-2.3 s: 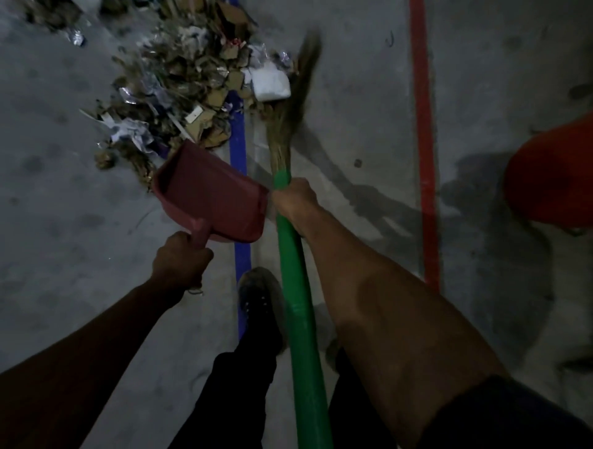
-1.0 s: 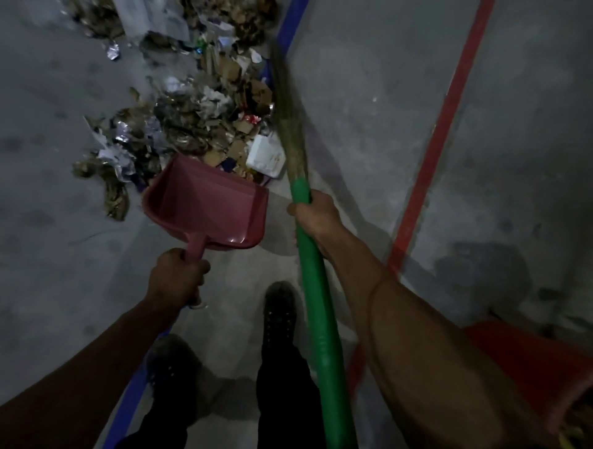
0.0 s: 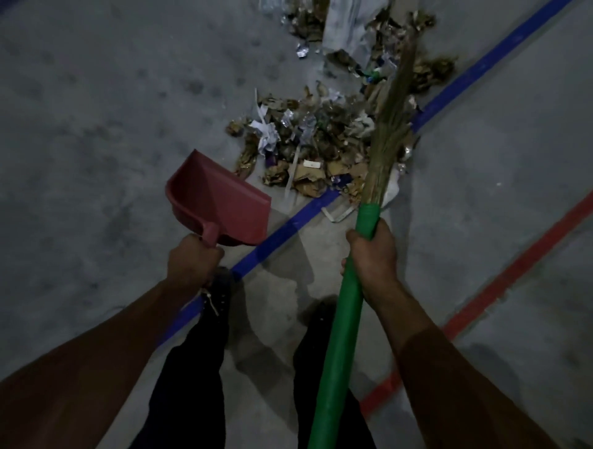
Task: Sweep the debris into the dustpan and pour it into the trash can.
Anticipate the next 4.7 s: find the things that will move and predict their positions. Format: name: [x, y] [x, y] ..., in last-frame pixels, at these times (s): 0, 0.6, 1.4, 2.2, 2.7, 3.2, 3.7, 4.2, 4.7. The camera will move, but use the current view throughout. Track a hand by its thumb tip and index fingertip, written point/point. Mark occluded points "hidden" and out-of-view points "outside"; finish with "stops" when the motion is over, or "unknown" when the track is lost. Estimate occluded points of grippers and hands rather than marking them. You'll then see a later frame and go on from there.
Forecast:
red plastic dustpan: [218, 202] [141, 174] [150, 170] [189, 189] [251, 199] [286, 183] [302, 159] [302, 157] [301, 154]
grass broom with green handle: [367, 220] [216, 208] [243, 221] [289, 216] [355, 188] [375, 176] [372, 170] [401, 163] [373, 190]
pile of paper and cardboard scraps: [334, 120] [297, 121] [319, 110] [350, 109] [350, 109] [356, 119] [357, 118] [349, 117] [344, 114]
bunch of plastic wrappers and scraps: [315, 139] [315, 139] [315, 139] [315, 139] [315, 139] [315, 139] [331, 137] [338, 132] [332, 136]
left hand: [217, 252]/[211, 256] [138, 223]/[137, 225] [147, 216]/[144, 219] [170, 234]/[165, 235] [231, 233]/[228, 236] [270, 213]/[261, 213] [290, 178]/[281, 180] [283, 175]/[272, 176] [278, 164]/[271, 160]
right hand: [350, 232]/[359, 222] [206, 215]/[217, 210] [235, 235]/[238, 228] [278, 234]/[301, 205] [345, 206]/[353, 190] [366, 189]/[370, 177] [367, 180]/[374, 168] [391, 173]/[400, 157] [364, 201]/[372, 191]

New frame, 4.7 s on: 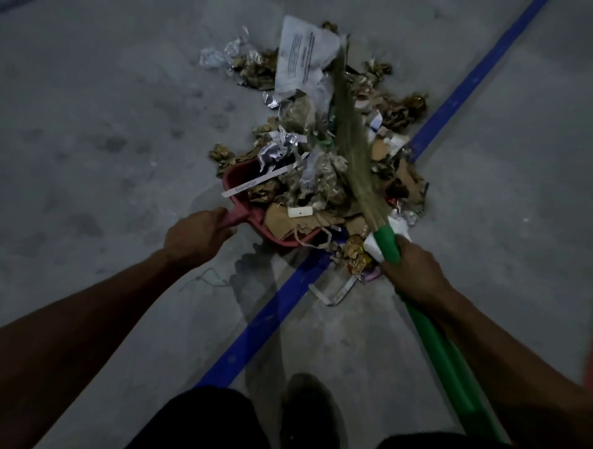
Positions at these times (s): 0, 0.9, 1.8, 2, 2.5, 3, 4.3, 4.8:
red plastic dustpan: [269, 206] [288, 200] [293, 197] [302, 195] [305, 199] [309, 194] [326, 169] hidden
grass broom with green handle: [387, 243] [413, 246] [416, 241] [411, 246] [432, 193] [397, 217] [453, 236] hidden
pile of paper and cardboard scraps: [320, 153] [327, 148] [326, 141] [325, 141] [324, 138] [319, 133] [313, 130] [313, 130]
bunch of plastic wrappers and scraps: [310, 178] [323, 175] [323, 167] [327, 167] [330, 166] [327, 161] [341, 145] hidden
left hand: [234, 224]/[224, 219] [258, 215]/[239, 214] [265, 208]/[250, 202] [271, 202]/[259, 196] [280, 212]/[257, 217] [284, 203]/[268, 197] [287, 199]/[255, 202] unknown
right hand: [379, 262]/[385, 245] [407, 266]/[411, 250] [412, 260]/[417, 248] [407, 268]/[413, 245] [417, 210]/[430, 201] [397, 236]/[402, 218] [453, 269]/[453, 230] unknown

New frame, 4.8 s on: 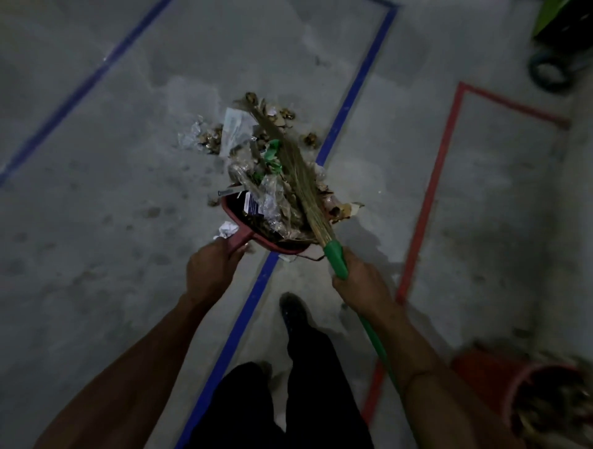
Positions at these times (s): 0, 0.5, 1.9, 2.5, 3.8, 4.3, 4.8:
red plastic dustpan: [263, 224] [258, 321] outside outside outside outside outside
grass broom with green handle: [335, 256] [373, 438] outside outside outside outside outside
bunch of plastic wrappers and scraps: [271, 193] [296, 249] outside outside [581, 435] outside outside
left hand: [245, 249]/[226, 258] [212, 350]/[177, 351] outside outside outside/[586, 441] unknown
right hand: [336, 275]/[339, 250] outside/[382, 412] outside outside outside outside outside

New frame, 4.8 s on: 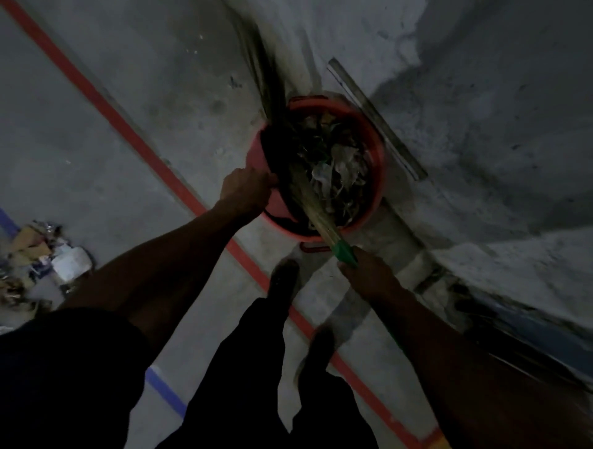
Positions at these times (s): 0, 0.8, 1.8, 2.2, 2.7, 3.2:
red plastic dustpan: [280, 183] [299, 235] [211, 340] [80, 369] [141, 327] [278, 246]
grass broom with green handle: [341, 250] [384, 244] [399, 312] [294, 353] [291, 354] [378, 334]
left hand: [264, 183]/[278, 180] [286, 260]/[278, 254] [251, 404]/[257, 412] [132, 437]/[111, 443] [113, 388]/[113, 364] [245, 288]/[249, 260]
right hand: [339, 263]/[345, 255] [383, 252]/[387, 250] [397, 321]/[397, 329] [291, 355]/[295, 370] [284, 358]/[291, 371] [370, 341]/[369, 355]

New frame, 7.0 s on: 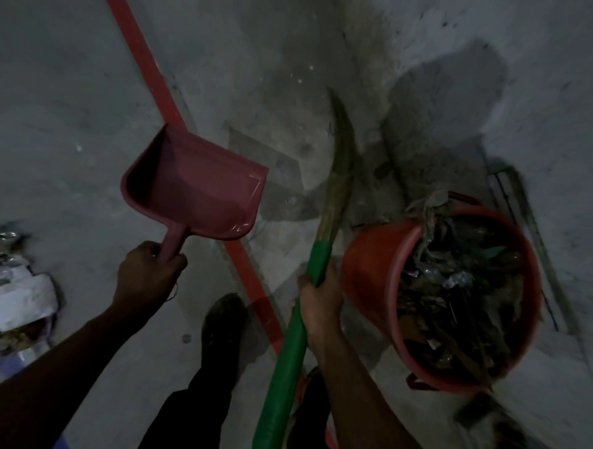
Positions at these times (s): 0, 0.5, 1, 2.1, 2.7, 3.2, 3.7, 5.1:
red plastic dustpan: [195, 185] [206, 198] [203, 195] [166, 222] [72, 303] outside outside outside
grass broom with green handle: [319, 260] [329, 271] [338, 282] [333, 260] [225, 285] [169, 301] [48, 423] outside
left hand: [183, 255]/[172, 256] [194, 264]/[178, 271] [191, 262]/[180, 265] [164, 291]/[156, 298] [105, 368]/[106, 382] outside outside outside

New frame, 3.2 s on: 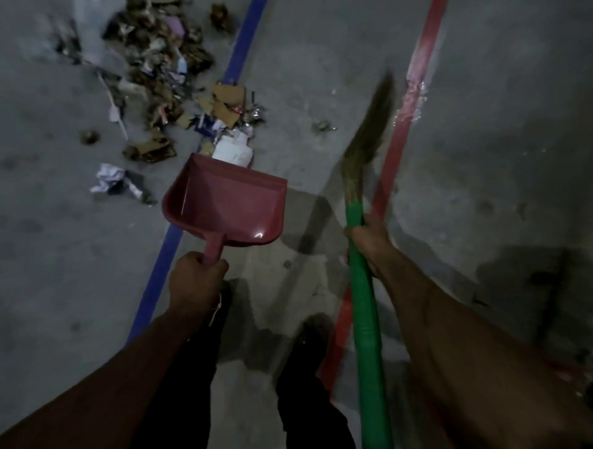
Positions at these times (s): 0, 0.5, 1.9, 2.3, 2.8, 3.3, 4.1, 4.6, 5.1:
red plastic dustpan: [225, 203] [113, 191] [36, 221] [21, 227] [14, 213] outside [55, 228] [46, 228] [76, 234]
grass broom with green handle: [355, 220] [260, 225] [155, 314] [93, 241] [75, 203] [82, 142] [148, 141] [154, 146] [241, 121]
pile of paper and cardboard scraps: [162, 74] [162, 74] [162, 74] [149, 108] [71, 83] outside [92, 49] [73, 38] [100, 57]
white square packet: [233, 152] [233, 152] [233, 152] [170, 124] [122, 97] [107, 78] stops
left hand: [222, 262]/[217, 272] [111, 248]/[108, 255] [29, 279]/[20, 287] [15, 284]/[11, 292] [11, 269]/[2, 281] outside [78, 253]/[83, 266] [75, 261]/[81, 269] [100, 261]/[107, 273]
right hand: [347, 232]/[347, 224] [251, 243]/[250, 231] [137, 324]/[148, 319] [78, 249]/[83, 248] [72, 222]/[64, 202] [74, 173]/[100, 159] [152, 153]/[165, 152] [161, 157]/[174, 159] [250, 127]/[261, 120]

